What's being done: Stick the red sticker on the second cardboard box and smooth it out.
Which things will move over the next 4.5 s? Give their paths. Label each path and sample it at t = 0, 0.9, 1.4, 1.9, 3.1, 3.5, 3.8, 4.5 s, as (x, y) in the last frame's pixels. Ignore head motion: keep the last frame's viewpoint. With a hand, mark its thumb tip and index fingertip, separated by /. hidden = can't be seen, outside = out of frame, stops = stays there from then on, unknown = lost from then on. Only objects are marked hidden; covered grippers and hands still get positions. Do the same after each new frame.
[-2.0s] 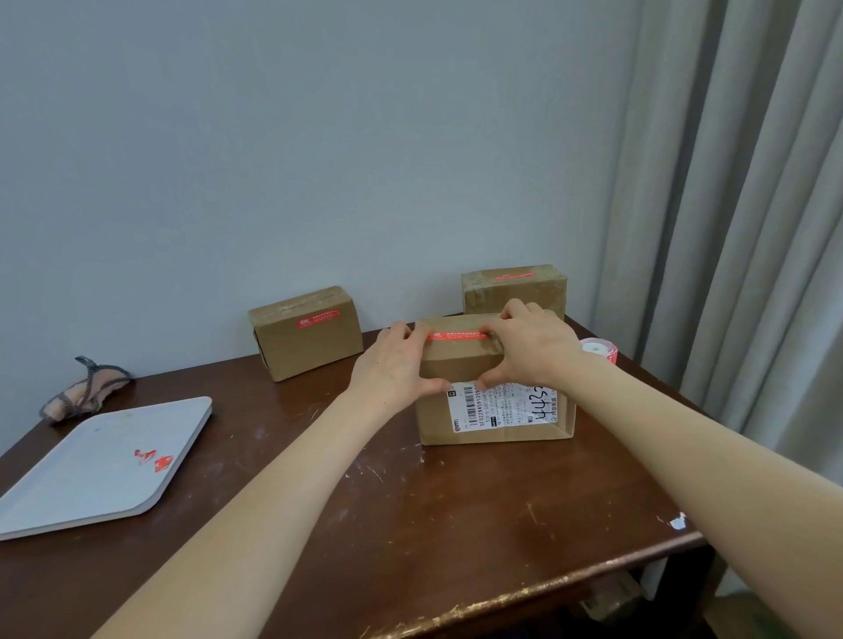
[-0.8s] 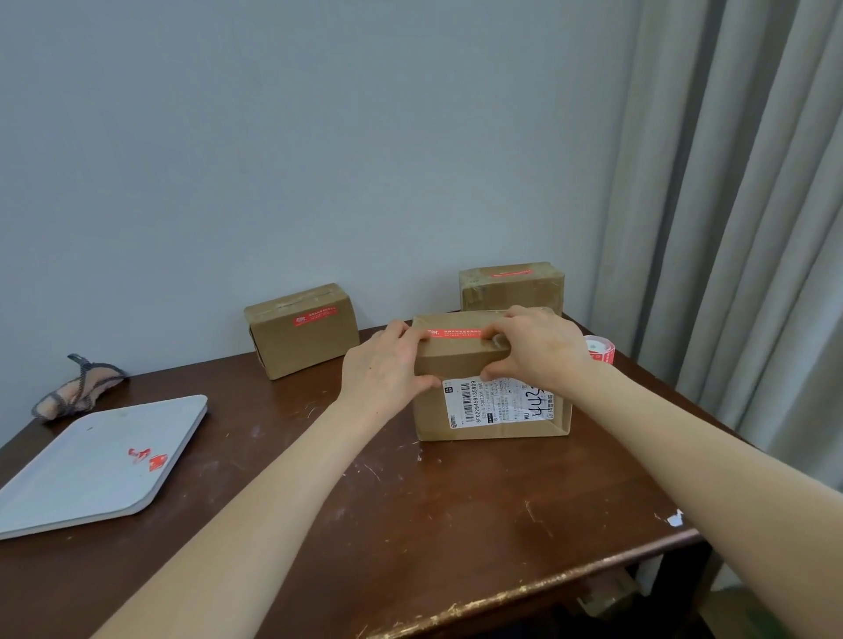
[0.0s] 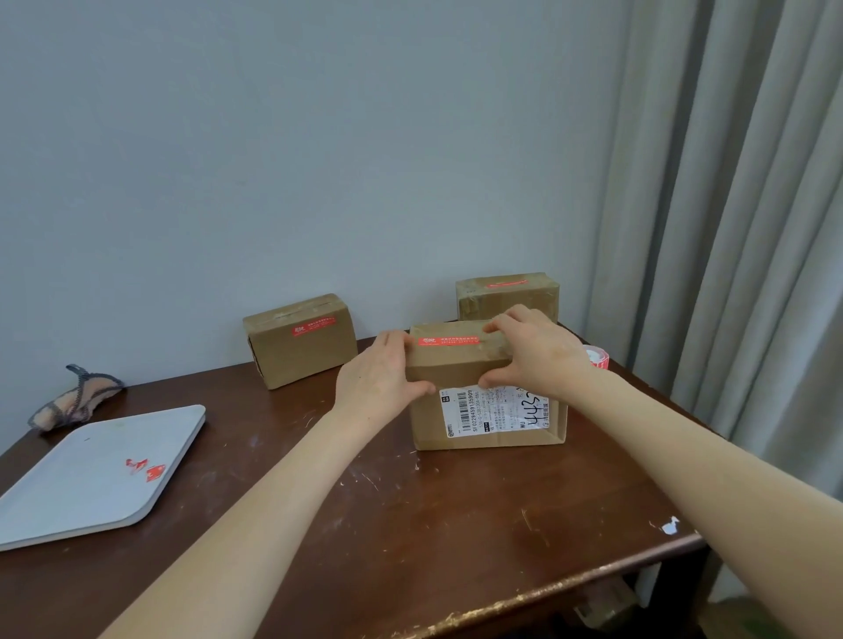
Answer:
cardboard box with white shipping label: (486, 389) (479, 363) (479, 346) (479, 350) (465, 387) stops
red sticker: hidden hidden hidden (477, 376) (459, 342) stops
left hand: (437, 378)/(410, 330) (414, 365)/(409, 344) (422, 332)/(408, 298) (426, 366)/(407, 301) (414, 339)/(410, 321) (425, 330)/(420, 334) (422, 332)/(419, 340) (423, 337)/(416, 333)
right hand: (474, 380)/(483, 324) (530, 362)/(550, 320) (549, 289)/(560, 298) (542, 308)/(542, 296) (496, 327)/(516, 345) (494, 329)/(517, 345) stops

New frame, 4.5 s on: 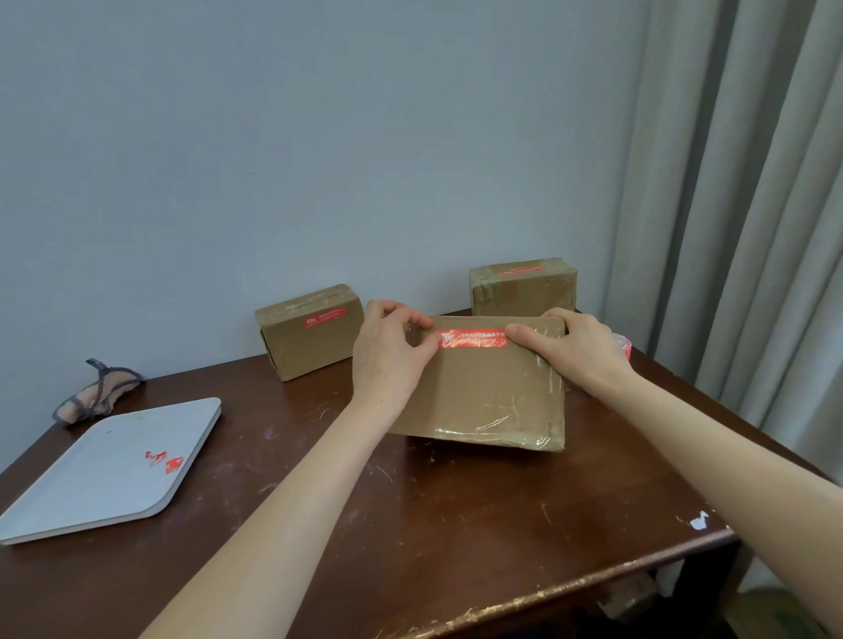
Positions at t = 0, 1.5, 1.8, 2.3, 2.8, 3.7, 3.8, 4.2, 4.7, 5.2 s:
red sticker: (473, 339) (472, 339) (470, 339) (469, 341) (469, 341) (469, 342) (469, 342) (468, 343) (464, 344) (453, 330)
left hand: (436, 328)/(429, 324) (434, 327)/(429, 331) (437, 328)/(431, 335) (437, 329)/(431, 334) (438, 334)/(439, 344) (445, 336)/(436, 348) (446, 338)/(436, 347) (443, 339)/(434, 346) (439, 338)/(431, 348) (429, 334)/(427, 342)
right hand: (506, 323)/(531, 335) (506, 325)/(529, 331) (504, 324)/(529, 327) (504, 326)/(529, 333) (504, 326)/(527, 333) (503, 327)/(529, 334) (504, 327)/(528, 334) (503, 328)/(527, 336) (504, 327)/(528, 336) (515, 357)/(529, 325)

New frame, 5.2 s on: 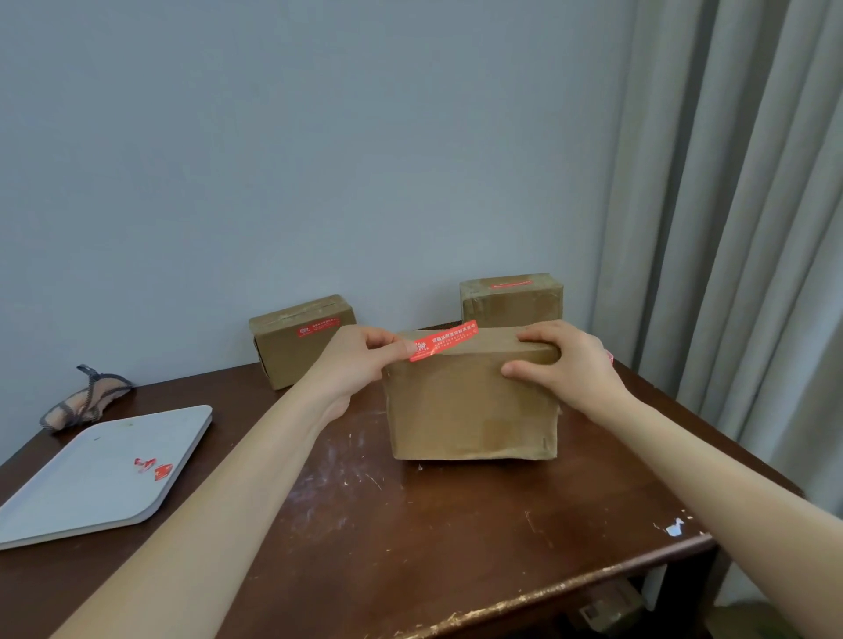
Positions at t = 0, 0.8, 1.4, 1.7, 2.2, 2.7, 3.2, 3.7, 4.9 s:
red sticker: (443, 340) (471, 314) (472, 335) (471, 341) (466, 347) (476, 347) (474, 348) stops
left hand: (419, 343)/(417, 351) (445, 310)/(438, 313) (452, 331)/(451, 335) (449, 337)/(449, 338) (444, 339)/(438, 322) (475, 357)/(471, 333) (480, 390)/(452, 335) (471, 394)/(457, 337) (473, 395)/(441, 336)
right hand: (502, 367)/(515, 336) (485, 301)/(491, 308) (485, 330)/(495, 331) (484, 338)/(492, 341) (484, 345)/(493, 343) (481, 346)/(496, 343) (489, 335)/(515, 341) (481, 391)/(476, 342) (477, 396)/(487, 342)

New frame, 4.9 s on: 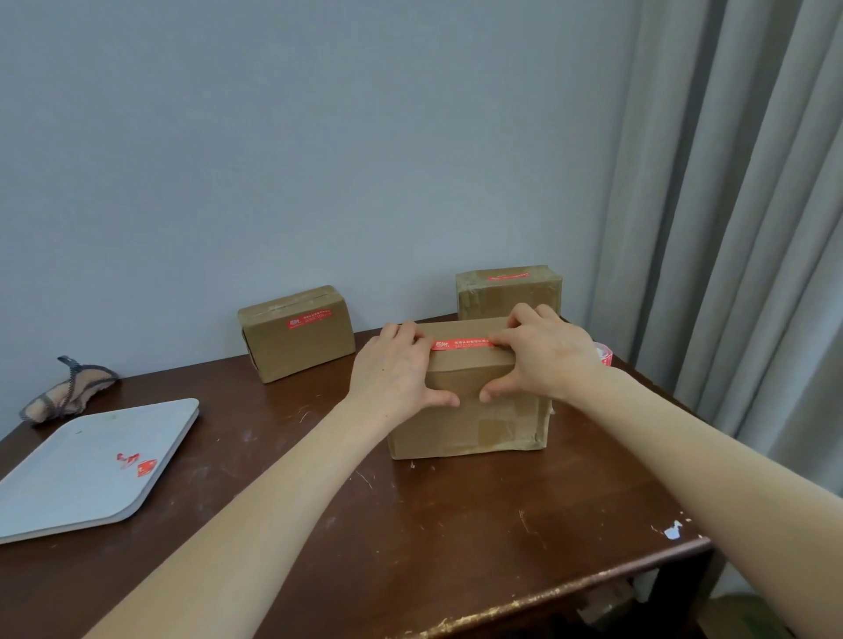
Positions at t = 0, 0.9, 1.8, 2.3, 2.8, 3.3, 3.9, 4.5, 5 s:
left hand: (467, 393)/(435, 331) (455, 388)/(434, 341) (466, 391)/(443, 330) (461, 388)/(452, 333) (456, 390)/(434, 340) (445, 388)/(416, 331) (458, 387)/(439, 336) (466, 384)/(450, 333) (455, 386)/(432, 339)

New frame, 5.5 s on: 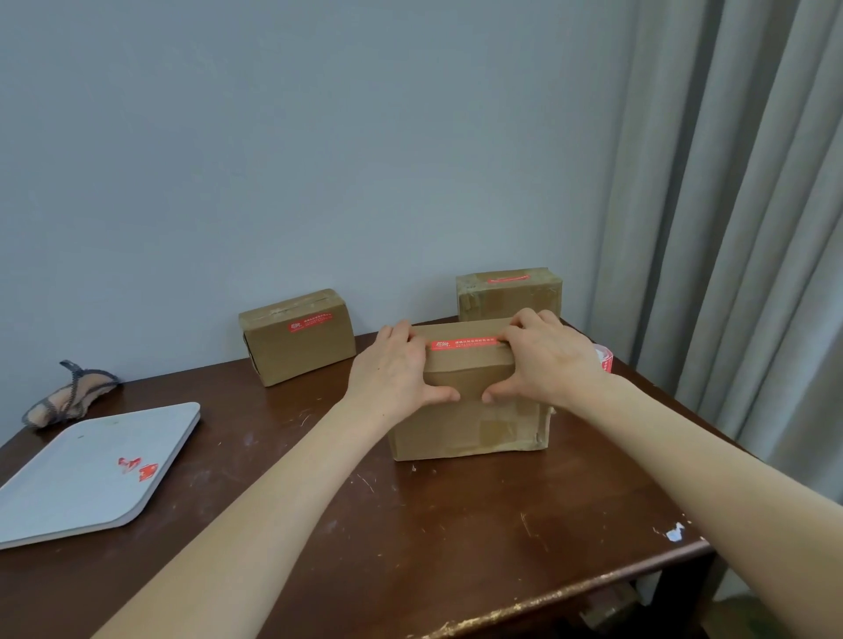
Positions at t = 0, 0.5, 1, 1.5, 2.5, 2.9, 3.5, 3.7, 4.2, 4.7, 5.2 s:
cardboard box with white shipping label: (470, 391) (470, 391) (470, 391) (470, 391) (470, 391) (467, 391) (457, 332) (453, 327) (464, 312) (460, 336) (454, 332)
red sticker: (464, 344) (464, 344) (464, 344) (464, 344) (464, 344) (465, 343) (462, 303) (461, 291) (459, 264) (458, 297) (453, 296)
left hand: (463, 388)/(428, 340) (467, 390)/(443, 336) (454, 390)/(437, 334) (452, 389)/(438, 342) (447, 387)/(429, 335) (418, 407)/(379, 364) (386, 290)/(390, 300) (383, 284)/(382, 298) (407, 317)/(400, 310) (415, 323)/(399, 319) (410, 315)/(394, 317)
right hand: (475, 397)/(496, 340) (474, 398)/(487, 336) (484, 391)/(490, 333) (483, 390)/(488, 338) (495, 392)/(502, 318) (515, 408)/(552, 354) (510, 276)/(541, 305) (507, 271)/(535, 293) (512, 296)/(530, 296) (500, 327)/(518, 322) (482, 323)/(514, 281)

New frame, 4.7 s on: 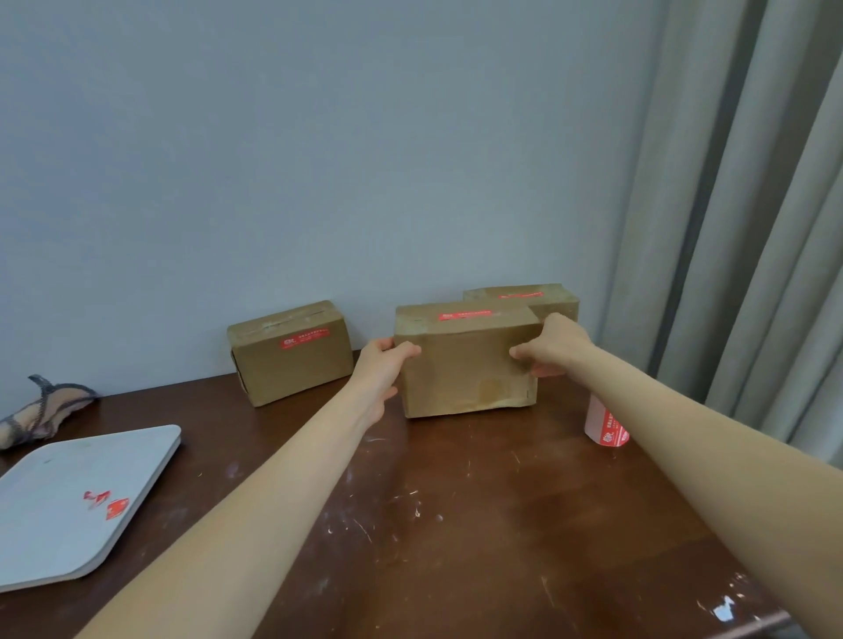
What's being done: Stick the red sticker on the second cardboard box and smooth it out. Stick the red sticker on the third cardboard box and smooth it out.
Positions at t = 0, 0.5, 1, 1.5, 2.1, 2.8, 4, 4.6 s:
cardboard box with white shipping label: (468, 360) (460, 354) (479, 346) (479, 346) (479, 346) (479, 346) (500, 363) (391, 349)
red sticker: (465, 315) (459, 312) (476, 313) (476, 313) (476, 313) (476, 313) (493, 320) (390, 314)
smaller cardboard box with red sticker on its side: (292, 353) (292, 353) (292, 353) (282, 350) (292, 360) (380, 426) (384, 472) (384, 472)
left hand: (419, 347)/(402, 340) (414, 338)/(396, 337) (320, 316)/(304, 312) (246, 331)/(214, 328) (244, 332)/(230, 328) (328, 392)/(294, 357) (455, 329)/(431, 329) (353, 305)/(343, 313)
right hand: (513, 353)/(534, 349) (493, 348)/(528, 302) (359, 305)/(372, 261) (316, 320)/(348, 310) (330, 343)/(338, 330) (421, 376)/(433, 367) (531, 347)/(557, 302) (442, 328)/(442, 312)

